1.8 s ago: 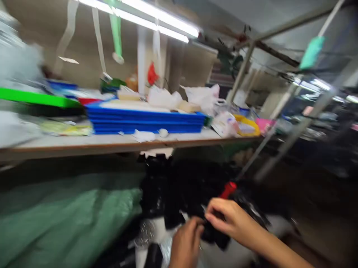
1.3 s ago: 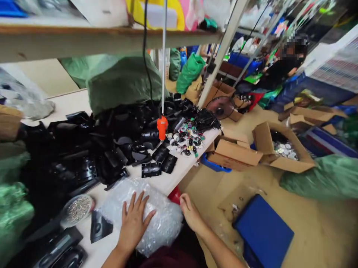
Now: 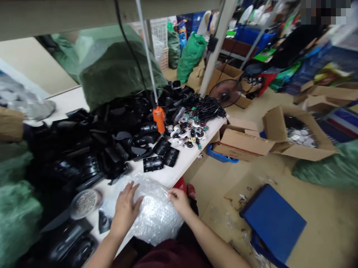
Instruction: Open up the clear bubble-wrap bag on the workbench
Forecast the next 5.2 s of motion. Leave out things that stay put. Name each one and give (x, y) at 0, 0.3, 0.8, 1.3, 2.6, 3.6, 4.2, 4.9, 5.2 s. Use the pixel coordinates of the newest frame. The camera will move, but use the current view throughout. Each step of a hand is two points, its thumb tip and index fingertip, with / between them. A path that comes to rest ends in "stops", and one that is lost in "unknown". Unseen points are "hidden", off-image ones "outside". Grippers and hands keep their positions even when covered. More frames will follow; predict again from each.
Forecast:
clear bubble-wrap bag: (147, 208) (141, 213) (130, 218) (133, 218) (134, 227) (135, 212) (131, 204) (134, 210) (135, 215)
small thin metal blade: (168, 192) (165, 196) (161, 199) (154, 202) (135, 196) (150, 195) hidden hidden (160, 160)
left hand: (141, 196)/(139, 187) (138, 209)/(135, 196) (152, 202)/(151, 200) (150, 203)/(151, 205) (128, 202)/(131, 192) (144, 195)/(147, 198) (143, 190)/(142, 196) (145, 190)/(146, 197) (144, 201)/(147, 209)
right hand: (169, 196)/(165, 193) (167, 200)/(164, 198) (162, 205)/(161, 201) (150, 200)/(155, 201) (137, 205)/(143, 204) (153, 197)/(150, 202) unknown

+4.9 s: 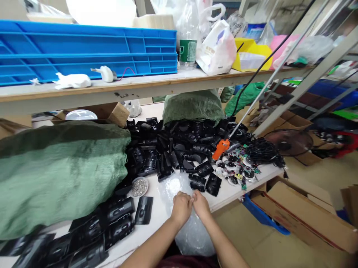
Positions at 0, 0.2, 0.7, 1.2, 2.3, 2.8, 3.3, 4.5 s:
clear bubble-wrap bag: (186, 214) (191, 219) (187, 208) (192, 210) (188, 206) (191, 206) (194, 206) (188, 210)
small thin metal blade: hidden (209, 181) (204, 214) (201, 197) (198, 208) hidden hidden (198, 210)
left hand: (194, 201)/(193, 209) (194, 212)/(194, 221) (194, 212)/(189, 213) (194, 214)/(192, 220) (196, 210)/(191, 218) unknown
right hand: (196, 196)/(193, 198) (206, 184)/(205, 187) (210, 222)/(203, 220) (204, 205)/(199, 205) (196, 201)/(196, 209) unknown

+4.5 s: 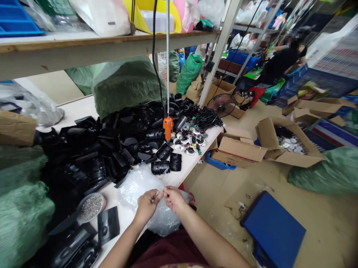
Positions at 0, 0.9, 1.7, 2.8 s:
small thin metal blade: (161, 194) hidden (169, 196) (163, 191)
left hand: (160, 195)/(160, 198) (163, 192)/(160, 196) (159, 200)/(156, 208) (159, 199)/(160, 208)
right hand: (162, 186)/(163, 191) (163, 186)/(159, 182) (174, 199)/(170, 199) (164, 188)/(164, 193)

